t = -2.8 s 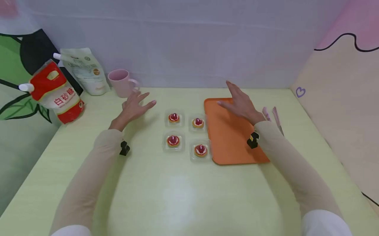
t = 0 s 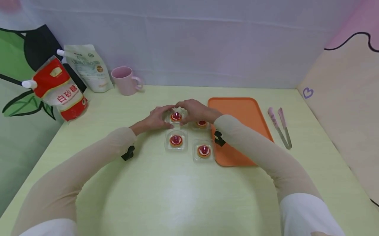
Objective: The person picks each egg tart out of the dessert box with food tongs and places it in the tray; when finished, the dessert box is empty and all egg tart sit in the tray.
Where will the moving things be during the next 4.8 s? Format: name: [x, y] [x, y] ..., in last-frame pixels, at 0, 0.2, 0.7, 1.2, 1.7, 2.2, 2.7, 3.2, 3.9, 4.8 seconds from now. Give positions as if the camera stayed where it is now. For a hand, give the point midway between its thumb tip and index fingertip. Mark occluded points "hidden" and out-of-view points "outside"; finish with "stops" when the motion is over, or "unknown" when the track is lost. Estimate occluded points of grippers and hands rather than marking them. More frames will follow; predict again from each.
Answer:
clear plastic dessert box lid: [176, 116] [177, 115] [177, 115] [177, 115] [177, 113] [178, 110] [181, 105] [181, 102] [176, 94] [172, 95]
left hand: [169, 116] [169, 116] [169, 116] [169, 116] [168, 116] [168, 115] [168, 115] [167, 112] [163, 86] [161, 86]
right hand: [172, 115] [172, 116] [172, 117] [171, 116] [171, 115] [170, 111] [178, 106] [178, 100] [175, 88] [173, 85]

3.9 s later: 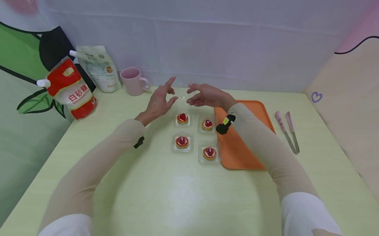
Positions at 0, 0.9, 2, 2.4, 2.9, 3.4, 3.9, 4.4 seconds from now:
clear plastic dessert box lid: [183, 96] [179, 97] [175, 100] stops
left hand: [171, 88] [169, 87] [164, 96] [163, 97] [163, 98] [162, 97] [159, 90] [182, 104]
right hand: [183, 89] [180, 87] [175, 96] [174, 96] [175, 97] [177, 94] [184, 84] [202, 89]

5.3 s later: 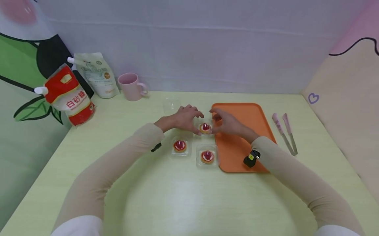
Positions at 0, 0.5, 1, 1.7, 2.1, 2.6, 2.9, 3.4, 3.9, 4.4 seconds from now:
right hand: [204, 121] [203, 125] stops

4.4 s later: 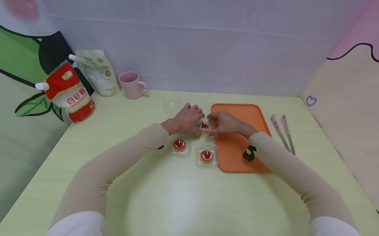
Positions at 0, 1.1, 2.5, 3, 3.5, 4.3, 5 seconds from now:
clear plastic dessert box lid: [205, 125] [215, 120] [203, 100] [200, 95] [200, 100] [202, 104] [201, 105]
left hand: [197, 126] [198, 124] [193, 87] [187, 91] [188, 98] [190, 100] [179, 93]
right hand: [202, 126] [211, 121] [204, 92] [202, 92] [201, 98] [202, 101] [205, 99]

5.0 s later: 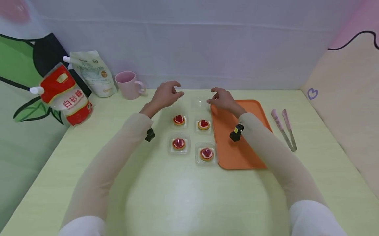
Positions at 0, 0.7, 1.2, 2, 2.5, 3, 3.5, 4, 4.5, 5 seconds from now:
clear plastic dessert box lid: [179, 144] [179, 144] [179, 144] [179, 144] [178, 143] [178, 143] [178, 143] [178, 142] [179, 139] [181, 136]
left hand: [177, 91] [163, 123] [161, 136] [169, 142] stops
right hand: [203, 96] [191, 110] [177, 134] [173, 143] [173, 142] [171, 145] [171, 144] [170, 143] [170, 142] [174, 139]

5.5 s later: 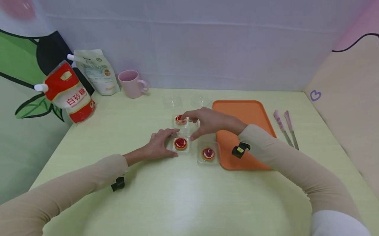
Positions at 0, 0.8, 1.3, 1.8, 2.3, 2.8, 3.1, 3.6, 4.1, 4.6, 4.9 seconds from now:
clear plastic dessert box lid: [186, 128] [184, 118] [177, 112] [175, 109] [166, 105] [158, 104] [154, 108] [152, 114] [152, 118] stops
left hand: [174, 142] [170, 132] [165, 107] [165, 104] [154, 99] [145, 100] [141, 105] [139, 109] [140, 113] stops
right hand: [180, 130] [181, 118] [178, 109] [174, 103] [170, 101] [161, 99] [156, 104] [153, 109] [153, 111] stops

